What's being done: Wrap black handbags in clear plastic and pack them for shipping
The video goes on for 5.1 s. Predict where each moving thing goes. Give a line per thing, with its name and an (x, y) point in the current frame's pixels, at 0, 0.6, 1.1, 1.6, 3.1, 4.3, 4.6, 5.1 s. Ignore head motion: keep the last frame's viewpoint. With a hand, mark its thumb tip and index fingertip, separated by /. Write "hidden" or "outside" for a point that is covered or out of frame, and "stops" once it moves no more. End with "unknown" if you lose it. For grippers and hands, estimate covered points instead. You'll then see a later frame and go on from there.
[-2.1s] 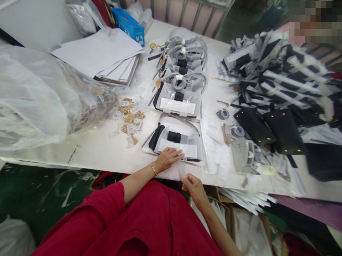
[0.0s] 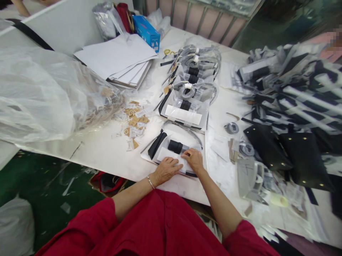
clear plastic strip: (185, 158) (193, 158) (185, 157) stops
left hand: (179, 172)/(182, 166) (176, 170)/(183, 167) (176, 168)/(184, 167) (177, 169)/(184, 167) (178, 169)/(183, 167) (178, 171)/(184, 168) (178, 173)/(183, 169) (175, 150)/(175, 147)
right hand: (182, 154)/(183, 156) (198, 151)/(197, 151) (269, 196)/(263, 195) (276, 206)/(273, 207) (246, 189)/(247, 190) (187, 148)/(187, 148) (183, 152)/(181, 151) (179, 160)/(178, 152)

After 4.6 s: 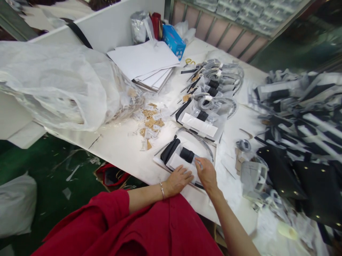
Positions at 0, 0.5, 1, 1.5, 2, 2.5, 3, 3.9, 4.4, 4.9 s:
black handbag with white protective wrapping: (186, 159) (186, 159) (186, 159) (186, 159) (186, 159) (186, 159) (186, 159) (199, 158) (196, 156) (194, 157)
clear plastic strip: (195, 166) (195, 166) (196, 165) (196, 165) (196, 165) (196, 165) (196, 165) (204, 162) (202, 159) (198, 159)
clear plastic strip: hidden hidden hidden hidden hidden (218, 189) (227, 190) (167, 197) (166, 197) (174, 176)
left hand: (188, 181)/(194, 178) (188, 158)/(187, 155) (183, 144)/(182, 138) (173, 168)/(178, 167) (168, 167)/(179, 167) (167, 170)/(179, 166) (172, 168)/(179, 165) (175, 160)/(186, 155) (173, 158)/(184, 152) (168, 157)/(178, 151)
right hand: (196, 162)/(193, 160) (190, 169)/(190, 160) unknown

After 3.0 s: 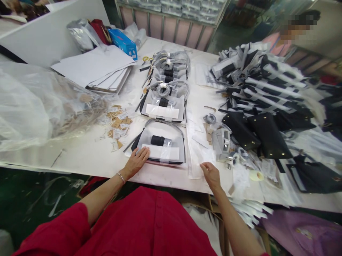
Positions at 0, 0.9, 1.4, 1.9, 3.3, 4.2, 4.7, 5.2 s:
black handbag with white protective wrapping: (159, 146) (166, 141) (162, 140) (158, 140) (151, 147) (152, 144) (161, 132) (155, 122)
clear plastic strip: (166, 151) (170, 142) (167, 140) (161, 140) (161, 151) (163, 139) (164, 132) (159, 123)
clear plastic strip: (199, 161) (144, 186) (147, 188) (150, 166) hidden hidden (166, 151) (161, 149)
left hand: (143, 158)/(151, 153) (142, 149)/(151, 141) (139, 148)/(147, 139) (132, 148)/(139, 139) (139, 160)/(145, 156) (141, 154)/(147, 146) (137, 140)/(145, 130) (133, 132)/(134, 125)
right hand: (201, 164)/(201, 168) (146, 183)/(148, 184) (160, 155)/(160, 150) (167, 154)/(166, 152) (154, 133)/(158, 130) (150, 153)/(146, 155) (161, 157)/(170, 147) (166, 153)/(165, 153)

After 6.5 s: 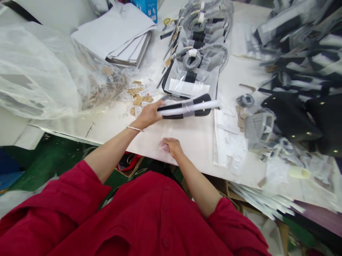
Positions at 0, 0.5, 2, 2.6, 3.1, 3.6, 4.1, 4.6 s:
black handbag with white protective wrapping: (185, 107) (179, 124) (176, 124) stops
clear plastic strip: (188, 108) (186, 127) stops
clear plastic strip: (164, 146) (173, 154) (165, 154) (165, 146) (164, 154) (163, 141) (168, 132) (167, 128)
left hand: (159, 117)/(165, 106) (163, 138)/(169, 132) (167, 136)/(168, 135) (165, 137)/(168, 137) (170, 137)/(170, 139) (169, 139)/(170, 140) (165, 133)/(165, 128) (170, 135)/(171, 135)
right hand: (162, 139)/(164, 142) (175, 154)/(175, 155) (162, 159)/(158, 159) (167, 149)/(163, 151) (165, 157)/(165, 160) (164, 140)/(165, 143) (168, 123)/(169, 126) (167, 124)/(170, 126)

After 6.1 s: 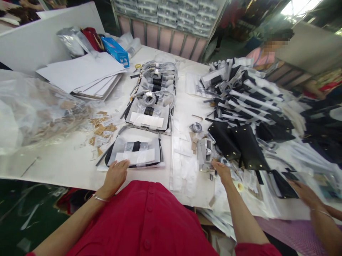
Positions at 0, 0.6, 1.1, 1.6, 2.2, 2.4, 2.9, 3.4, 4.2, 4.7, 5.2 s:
black handbag with white protective wrapping: (135, 151) (135, 151) (135, 151) (135, 151) (135, 151) (135, 151) (136, 153) (138, 155) (124, 156) (125, 155) (121, 160)
clear plastic strip: (143, 154) (143, 154) (143, 154) hidden hidden hidden hidden (145, 156) (131, 155) (132, 155) (128, 160)
clear plastic strip: (127, 154) (125, 155) (126, 159) (124, 157) (126, 155) (127, 155) (128, 153) (130, 157) (112, 157) (116, 154) (112, 158)
left hand: (123, 169)/(130, 164) (124, 170)/(130, 163) (125, 171)/(130, 165) (125, 169)/(129, 164) (124, 169)/(128, 165) (121, 170)/(126, 166) (124, 151)/(125, 141) (112, 151)/(114, 147) (95, 159)/(101, 146) (101, 151)/(107, 142) (99, 155)/(107, 148)
right hand: (211, 162)/(211, 164) (212, 173)/(214, 178) (161, 165)/(166, 168) (126, 158)/(127, 154) (125, 159)/(122, 151) (127, 160)/(125, 152) (146, 154)/(150, 145) (153, 150)/(162, 146) (142, 158)/(153, 152) (146, 148)/(155, 147) (145, 154)/(144, 144)

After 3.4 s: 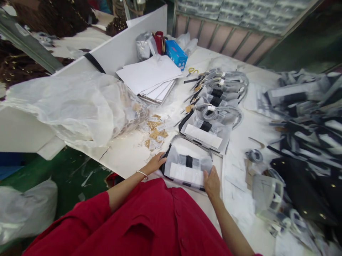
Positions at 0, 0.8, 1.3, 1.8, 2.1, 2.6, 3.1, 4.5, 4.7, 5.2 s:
black handbag with white protective wrapping: (187, 169) (182, 171) (184, 171) (182, 176) (179, 178) (180, 177) (179, 173) (203, 131) (204, 130) (210, 121)
clear plastic strip: (196, 174) (191, 174) (193, 175) (191, 181) hidden hidden hidden (211, 134) (211, 134) (217, 125)
clear plastic strip: (180, 169) (172, 169) (176, 167) (174, 172) (173, 174) (173, 174) (173, 171) (196, 130) (197, 130) (204, 120)
left hand: (166, 159)/(165, 153) (160, 168)/(160, 153) (167, 163)/(168, 151) (166, 167)/(169, 158) (164, 171)/(167, 162) (165, 169)/(166, 162) (165, 166)/(166, 162) (188, 122)/(184, 115) (187, 122)/(187, 118) (194, 108)/(191, 103)
right hand: (205, 170)/(212, 166) (205, 183)/(212, 177) (208, 171)/(213, 171) (209, 181)/(206, 167) (200, 183)/(198, 181) (200, 180)/(198, 182) (198, 174)/(197, 174) unknown

